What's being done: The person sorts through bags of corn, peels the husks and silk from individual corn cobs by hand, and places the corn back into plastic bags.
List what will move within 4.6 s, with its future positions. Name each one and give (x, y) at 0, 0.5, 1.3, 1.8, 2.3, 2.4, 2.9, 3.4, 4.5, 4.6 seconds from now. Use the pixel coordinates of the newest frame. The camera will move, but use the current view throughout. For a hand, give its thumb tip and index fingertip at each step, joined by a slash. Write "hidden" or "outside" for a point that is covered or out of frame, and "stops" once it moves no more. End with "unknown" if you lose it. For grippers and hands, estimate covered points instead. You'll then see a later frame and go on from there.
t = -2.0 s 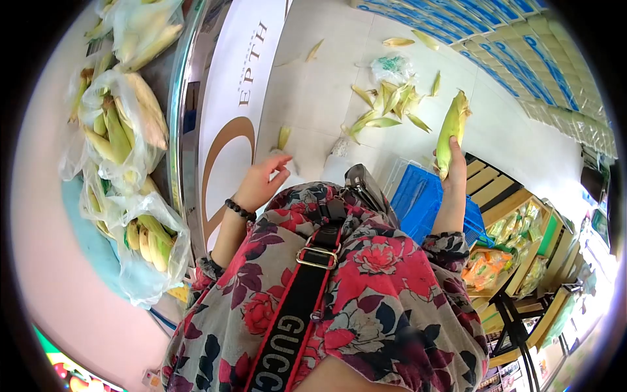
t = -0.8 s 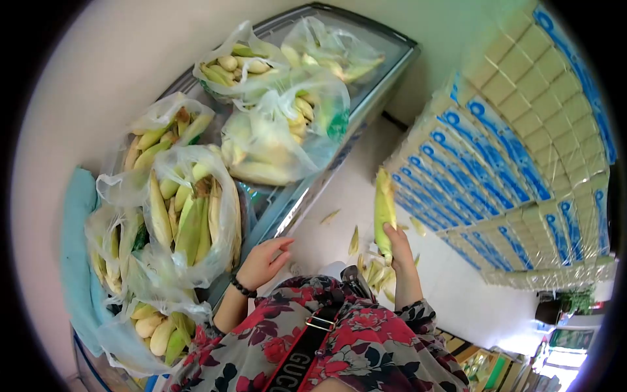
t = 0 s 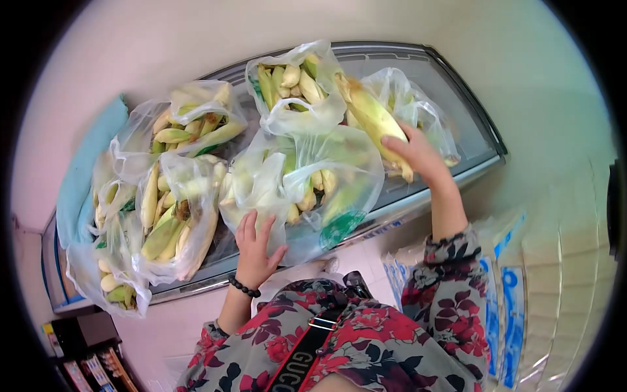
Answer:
yellow-green corn cob: (375, 120) (302, 86) (302, 86) (302, 86) (302, 86) (302, 86) (302, 86) (302, 86) hidden hidden
pale yellow corn cob: hidden hidden (401, 121) (401, 121) (401, 121) (397, 117) (460, 115) (462, 211) (452, 338) (452, 352)
clear plastic bag of corn: (411, 113) (411, 113) (405, 121) (431, 118) (430, 111) (431, 109) (436, 121) stops
green corn cob: hidden hidden (446, 106) (446, 106) (413, 114) (411, 108) (411, 108) (411, 108) hidden hidden
left hand: (282, 247)/(272, 218) (273, 240)/(268, 222) (412, 173)/(412, 171) (406, 162)/(419, 154) (409, 145)/(419, 138) (412, 143)/(422, 137) (403, 149)/(416, 146) (447, 234)/(458, 189) (462, 332)/(458, 343) (462, 348)/(458, 358)
right hand: (384, 139)/(383, 129) (372, 134)/(374, 130) (439, 103)/(443, 96) (472, 152)/(463, 147) (420, 107)/(419, 95) (414, 141)/(408, 130) (498, 117)/(494, 110) (500, 200)/(496, 194) outside outside

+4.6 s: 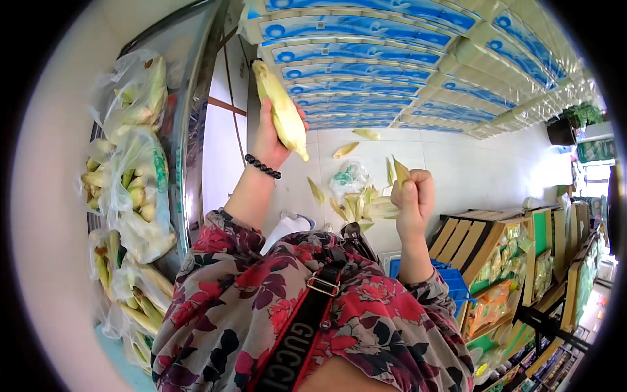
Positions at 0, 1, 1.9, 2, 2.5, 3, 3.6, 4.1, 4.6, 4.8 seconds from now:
pale yellow corn cob: (281, 110) (424, 169) (433, 181) (428, 181) (418, 207) (417, 225) (398, 195) (291, 118) (281, 174) (260, 185)
broad pale green husk leaf: hidden hidden hidden hidden hidden hidden (401, 202) (440, 265) (400, 223) hidden
left hand: (264, 98)/(295, 102) (390, 186)/(396, 198) (429, 195)/(425, 167) (420, 195)/(420, 168) (401, 199)/(412, 171) (402, 227)/(412, 197) (384, 182)/(393, 166) (252, 101)/(275, 93) (256, 155)/(267, 149) (255, 177)/(262, 169)
right hand: (402, 178)/(399, 174) (428, 171)/(403, 166) (404, 207)/(439, 197) (408, 213)/(431, 199) (436, 196)/(432, 190) (437, 186)/(434, 178) (411, 210)/(419, 210) (479, 258)/(479, 258) (410, 212)/(414, 211) (359, 206)/(364, 198)

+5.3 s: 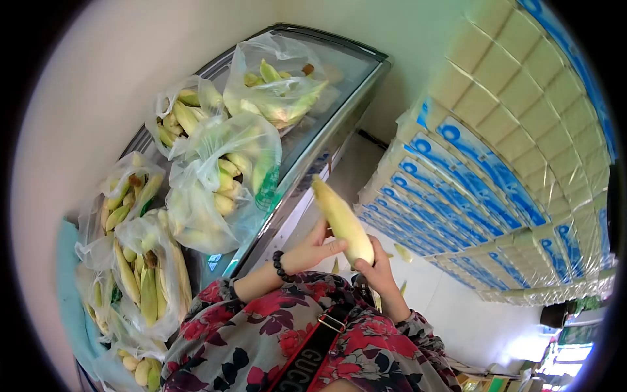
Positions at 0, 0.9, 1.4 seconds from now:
pale yellow corn cob: (344, 222) (279, 54) (254, 66)
green corn cob: (269, 73) (269, 73) (282, 83)
left hand: (343, 240)/(344, 216) (280, 88)/(282, 73) (256, 90)/(263, 84)
right hand: (353, 262)/(359, 237) (282, 68)/(285, 72) (289, 78)/(286, 76)

